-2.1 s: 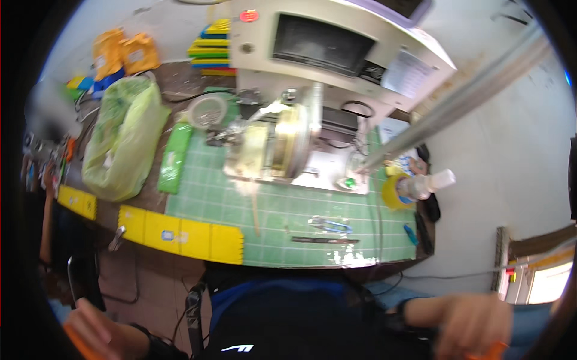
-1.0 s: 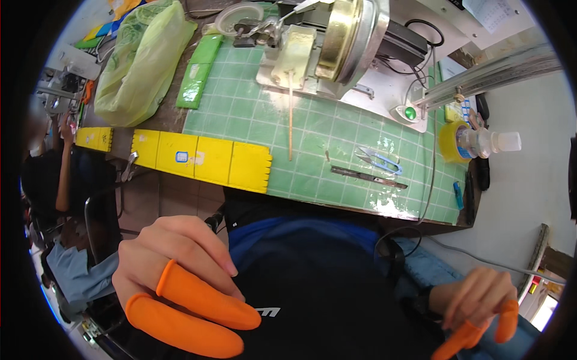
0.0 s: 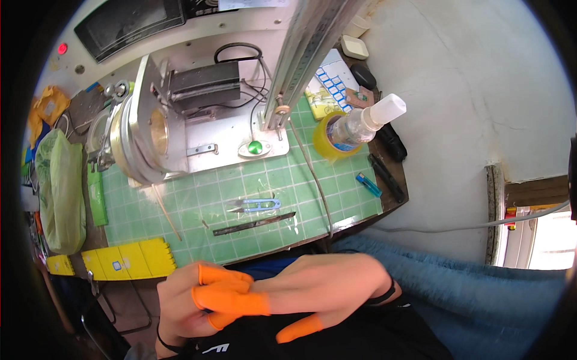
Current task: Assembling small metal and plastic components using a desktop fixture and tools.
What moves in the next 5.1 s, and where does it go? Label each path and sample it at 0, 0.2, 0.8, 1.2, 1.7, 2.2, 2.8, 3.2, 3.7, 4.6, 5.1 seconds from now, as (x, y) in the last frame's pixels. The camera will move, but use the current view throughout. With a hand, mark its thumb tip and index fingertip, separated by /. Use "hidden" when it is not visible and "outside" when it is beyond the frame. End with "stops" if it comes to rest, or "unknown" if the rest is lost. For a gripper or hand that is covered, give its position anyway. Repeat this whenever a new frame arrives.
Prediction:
small brown packet with green label: (360, 98) (360, 98) (371, 101) (381, 92) (387, 84) (382, 96) (384, 101) (382, 99) (381, 87) (400, 87) (397, 85)
left hand: (246, 298)/(237, 287) (209, 280)/(190, 258) (214, 276)/(205, 260) (218, 264)/(210, 248) (210, 267)/(204, 253) (211, 265)/(201, 250) (218, 259)/(208, 244) (218, 261)/(207, 245) (218, 260)/(208, 248) stops
right hand: (290, 336)/(240, 303) (459, 133)/(442, 113) (366, 105)/(386, 86) (386, 92)/(384, 80) (396, 96)/(391, 69) (392, 106)/(387, 80) (373, 109)/(388, 93) (376, 109)/(391, 92) (383, 79)/(398, 76) (394, 81)/(389, 78) (388, 79)/(385, 73)

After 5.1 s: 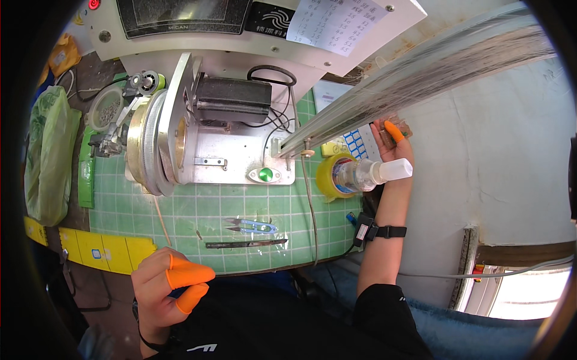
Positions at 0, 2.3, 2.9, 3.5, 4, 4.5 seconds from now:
small brown packet with green label: (397, 132) (371, 129) hidden hidden hidden hidden
left hand: (212, 287)/(206, 273) (210, 292)/(202, 278) (202, 288)/(194, 275) (218, 284)/(215, 272) (189, 336)/(194, 327) (143, 330)/(126, 323)
right hand: (389, 123)/(388, 117) (362, 134)/(371, 126) (355, 110)/(361, 105) (449, 118)/(437, 106) outside/(254, 353) (160, 354)/(145, 335)

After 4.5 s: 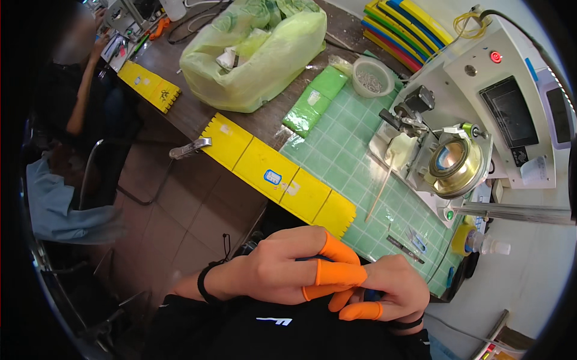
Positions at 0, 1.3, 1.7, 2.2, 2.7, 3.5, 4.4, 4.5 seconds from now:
tiny metal ring: hidden hidden hidden hidden hidden (384, 76) (404, 202) (406, 205)
left hand: (342, 284)/(357, 272) (360, 233)/(373, 222) (392, 251)/(413, 232) (387, 75)/(391, 71) (353, 79)/(357, 77) (378, 77)/(374, 74) (402, 201)/(397, 181) (404, 194)/(394, 177)
right hand: (343, 313)/(336, 289) (385, 235)/(388, 205) (403, 242)/(412, 221) (397, 247)/(396, 229) (390, 245)/(391, 242) (384, 229)/(383, 216) (406, 207)/(409, 199) (406, 208)/(410, 200)

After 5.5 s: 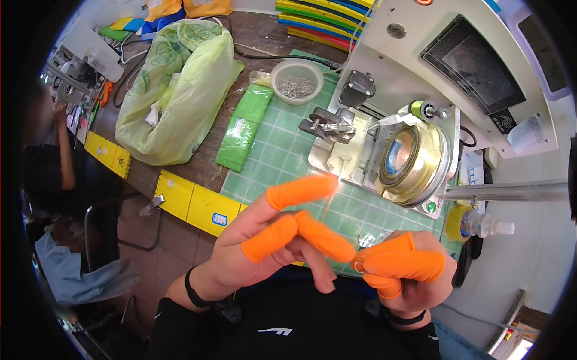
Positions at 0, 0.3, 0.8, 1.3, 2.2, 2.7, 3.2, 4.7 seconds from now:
tiny metal ring: (358, 266) (355, 258) (340, 238) (353, 124) (361, 131) (359, 131) hidden hidden
left hand: (286, 208)/(317, 175) (274, 192)/(312, 177) (325, 247)/(327, 230) (328, 125)/(336, 117) (337, 130)/(349, 121) (330, 133)/(349, 120) (320, 148)/(330, 136) (298, 155)/(312, 135)
right hand: (346, 274)/(369, 259) (356, 277)/(366, 252) (350, 269)/(347, 231) (322, 195)/(332, 168) (364, 148)/(359, 138) (360, 142)/(363, 135) (354, 139)/(361, 134) (502, 344)/outside

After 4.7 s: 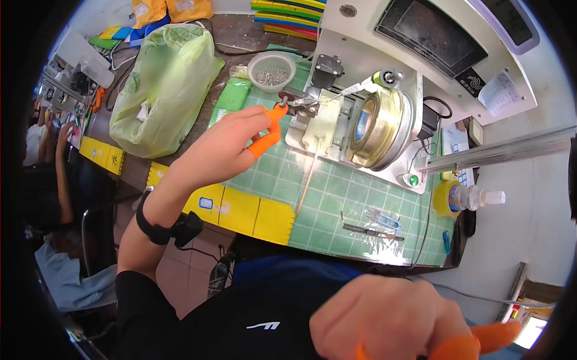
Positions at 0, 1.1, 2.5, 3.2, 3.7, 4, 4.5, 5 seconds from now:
left hand: (270, 135)/(281, 116) (363, 271)/(387, 253) (371, 239)/(387, 225) (331, 120)/(345, 98) (350, 122)/(355, 112) (258, 117)/(274, 101) (260, 99)/(273, 87) (264, 103)/(275, 92)
right hand: (503, 308)/(386, 357) (560, 167)/(563, 165) (347, 347)/(362, 323) (401, 151)/(401, 139) (394, 140)/(407, 130) (416, 157)/(425, 152) (443, 161)/(444, 153) (454, 176)/(456, 169)

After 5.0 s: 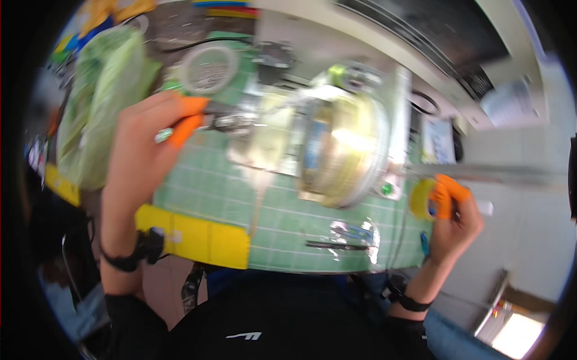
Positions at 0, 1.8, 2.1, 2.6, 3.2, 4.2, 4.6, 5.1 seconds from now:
left hand: (190, 119)/(201, 102) (205, 285)/(195, 269) (193, 263)/(185, 249) (187, 255)/(180, 245) (189, 254)/(184, 243) (291, 340)/(306, 328) (320, 338)/(333, 320) (296, 339)/(295, 328)
right hand: (439, 187)/(442, 180) (352, 291)/(367, 275) (348, 270)/(359, 252) (332, 309)/(333, 281) (341, 331)/(350, 326) (369, 301)/(362, 279) (334, 331)/(330, 309) (310, 335)/(295, 316)

